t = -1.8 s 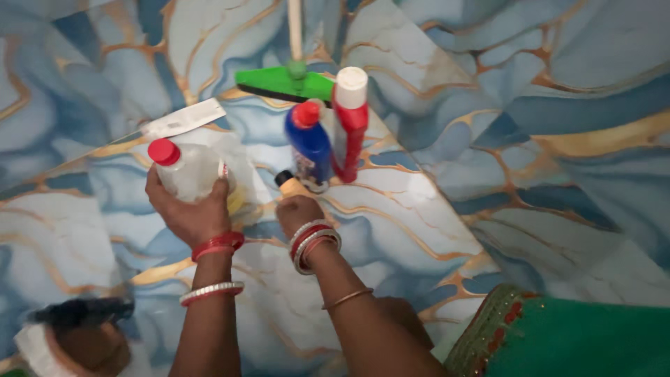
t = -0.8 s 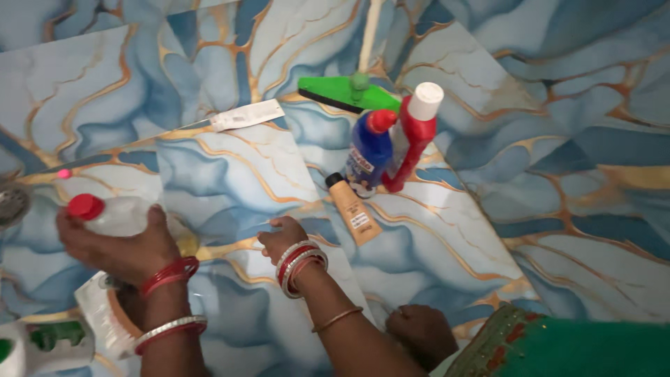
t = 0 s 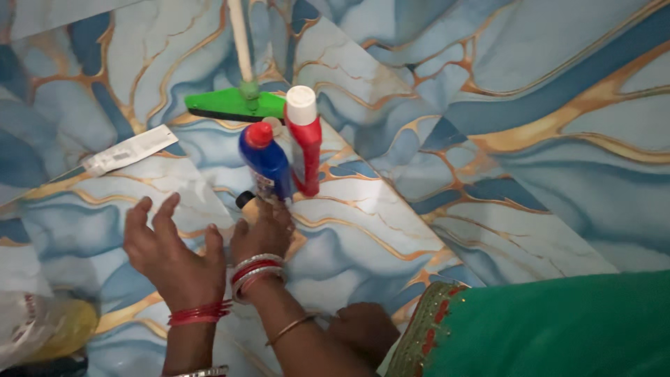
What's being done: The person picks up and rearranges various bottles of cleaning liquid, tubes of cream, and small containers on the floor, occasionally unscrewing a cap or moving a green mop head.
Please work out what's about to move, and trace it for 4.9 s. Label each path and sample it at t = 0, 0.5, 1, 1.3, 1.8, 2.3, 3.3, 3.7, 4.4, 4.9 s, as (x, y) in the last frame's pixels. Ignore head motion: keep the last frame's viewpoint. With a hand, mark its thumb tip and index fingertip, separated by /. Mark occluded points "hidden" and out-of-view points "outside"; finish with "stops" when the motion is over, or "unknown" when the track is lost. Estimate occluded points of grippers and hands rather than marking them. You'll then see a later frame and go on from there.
orange tube with black cap: (254, 212) (243, 221) (223, 233) (185, 234) (93, 288) (90, 289) (108, 298) stops
blue cleaner bottle with red cap: (267, 162) (267, 162) (267, 162) (267, 162) (267, 162) (267, 162) (251, 156) (231, 174) (134, 226) (238, 175)
left hand: (214, 229)/(173, 196) (238, 244)/(225, 220) (230, 252)/(212, 237) (198, 241)/(174, 236) (113, 307)/(83, 292) (150, 306)/(131, 293) (283, 170)/(228, 133) (271, 185)/(227, 175) (182, 242)/(149, 229) (270, 194)/(236, 172)
right hand: (241, 222)/(257, 198) (258, 241)/(259, 228) (227, 237)/(231, 243) (205, 232)/(210, 238) (156, 280)/(161, 287) (170, 282)/(170, 286) (269, 187)/(274, 172) (260, 205)/(273, 182) (217, 255)/(216, 251) (260, 206)/(265, 199)

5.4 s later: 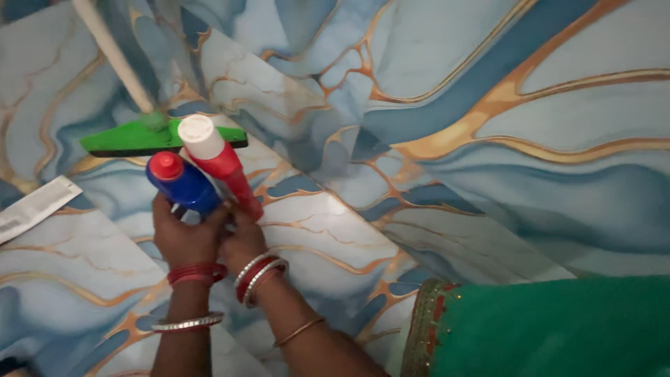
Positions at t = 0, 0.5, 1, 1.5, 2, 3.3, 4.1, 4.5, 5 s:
orange tube with black cap: outside outside outside outside outside (181, 267) (198, 251) (186, 244) (200, 263)
blue cleaner bottle with red cap: (186, 186) (198, 203) stops
left hand: (226, 203)/(175, 182) (160, 327)/(129, 311) (147, 332)/(119, 309) (111, 341)/(80, 333) outside/(12, 369) (192, 279)/(169, 265) (227, 278)/(209, 259) (174, 291)/(149, 272) outside
right hand: (214, 225)/(219, 204) (194, 283)/(198, 291) (167, 307)/(165, 307) (181, 292)/(182, 293) (163, 306)/(161, 309) (206, 266)/(216, 261) (232, 260)/(239, 250) (201, 260)/(208, 248) outside

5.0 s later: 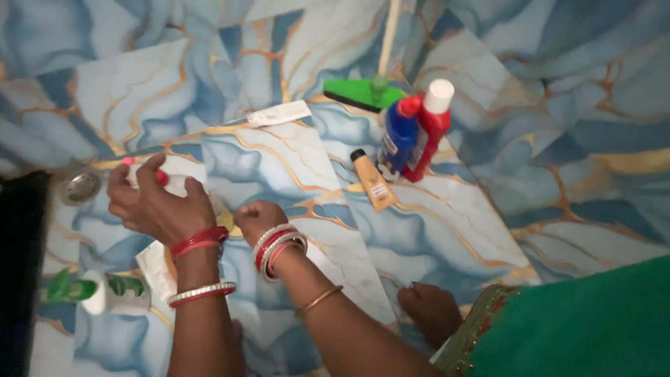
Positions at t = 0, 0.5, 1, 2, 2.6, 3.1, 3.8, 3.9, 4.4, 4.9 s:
clear bottle with red cap and yellow liquid: (180, 188) (180, 188) (161, 208) (294, 178) (293, 161) (290, 148) (283, 147) stops
brown oval scrub brush: (157, 299) (157, 299) (157, 299) (157, 299) (157, 299) (157, 299) (157, 299) (157, 299) (123, 293) (113, 284)
small black spray bottle: (151, 271) (151, 271) (151, 271) (151, 271) (151, 271) (151, 271) (151, 271) (151, 271) (151, 271) (138, 277)
left hand: (189, 183)/(160, 161) (203, 189)/(148, 172) (186, 212)/(126, 182) (296, 169)/(274, 161) (308, 154)/(283, 148) (294, 146)/(270, 129) (146, 264)/(83, 264) (117, 272)/(60, 291) (142, 281)/(123, 294) (115, 266)/(96, 298)
right hand: (236, 215)/(241, 218) (273, 240)/(260, 216) (237, 266)/(243, 223) (293, 210)/(310, 192) (300, 201)/(314, 166) (291, 217)/(298, 172) (163, 297)/(172, 273) (153, 316)/(164, 292) (187, 302)/(197, 275) (198, 289)/(211, 258)

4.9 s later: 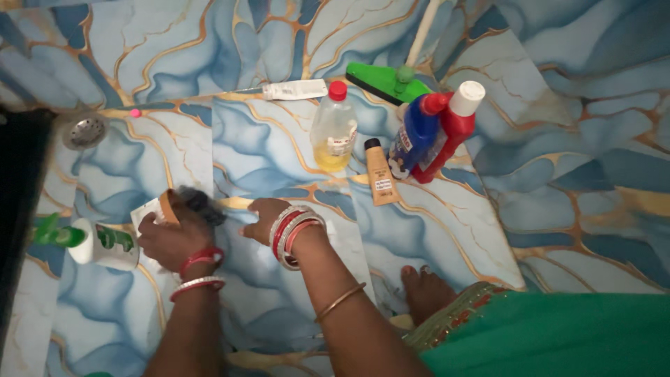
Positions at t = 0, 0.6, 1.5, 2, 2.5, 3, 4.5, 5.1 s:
brown oval scrub brush: (173, 209) (269, 158) (353, 188) (369, 186) stops
small black spray bottle: (201, 206) (270, 180) stops
white tube with brown and blue label: (146, 215) (146, 215) (146, 215) (146, 215) (145, 222) (147, 227) (341, 175) (329, 188)
left hand: (175, 196)/(152, 220) (270, 176)/(247, 170) (351, 202)/(344, 199) (323, 186)/(311, 179) (195, 238)/(155, 235) (172, 248)/(143, 255) (348, 195)/(338, 205) (173, 184)/(120, 173)
right hand: (243, 232)/(256, 209) (281, 184)/(280, 180) (361, 188)/(376, 189) (329, 172)/(357, 174) (218, 195)/(232, 211) (248, 197)/(250, 202) (315, 190)/(330, 193) (260, 198)/(282, 188)

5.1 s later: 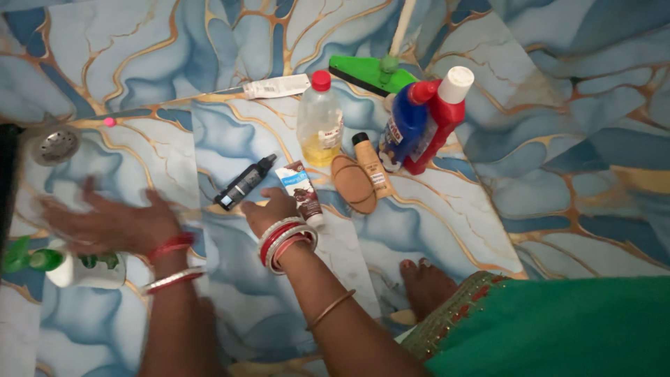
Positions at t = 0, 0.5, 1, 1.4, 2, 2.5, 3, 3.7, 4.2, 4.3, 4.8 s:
small black spray bottle: (245, 182) (245, 182) (245, 182) (245, 182) (245, 182) (245, 182) (245, 182) (261, 189) (267, 173) (261, 189) (238, 206)
white pump bottle with green pump: (82, 267) (103, 256) (139, 218) (305, 176) (295, 171) (286, 170) (288, 172) (285, 174) (268, 177) stops
left hand: (149, 196)/(88, 187) (115, 258)/(65, 255) (146, 210)/(102, 210) (312, 184)/(293, 172) (298, 181)/(283, 168) (295, 182)/(279, 164) (291, 185)/(277, 166) (275, 174)/(274, 166) (274, 196)/(255, 180) (274, 197)/(256, 183) (253, 224)/(247, 220)
right hand: (244, 206)/(267, 194) (230, 216)/(249, 205) (251, 209)/(277, 197) (296, 183)/(307, 175) (303, 187)/(315, 188) (294, 190)/(320, 184) (282, 196)/(305, 181) (277, 191)/(304, 178) (285, 198)/(308, 190) (283, 197)/(305, 187) (274, 202)/(295, 195)

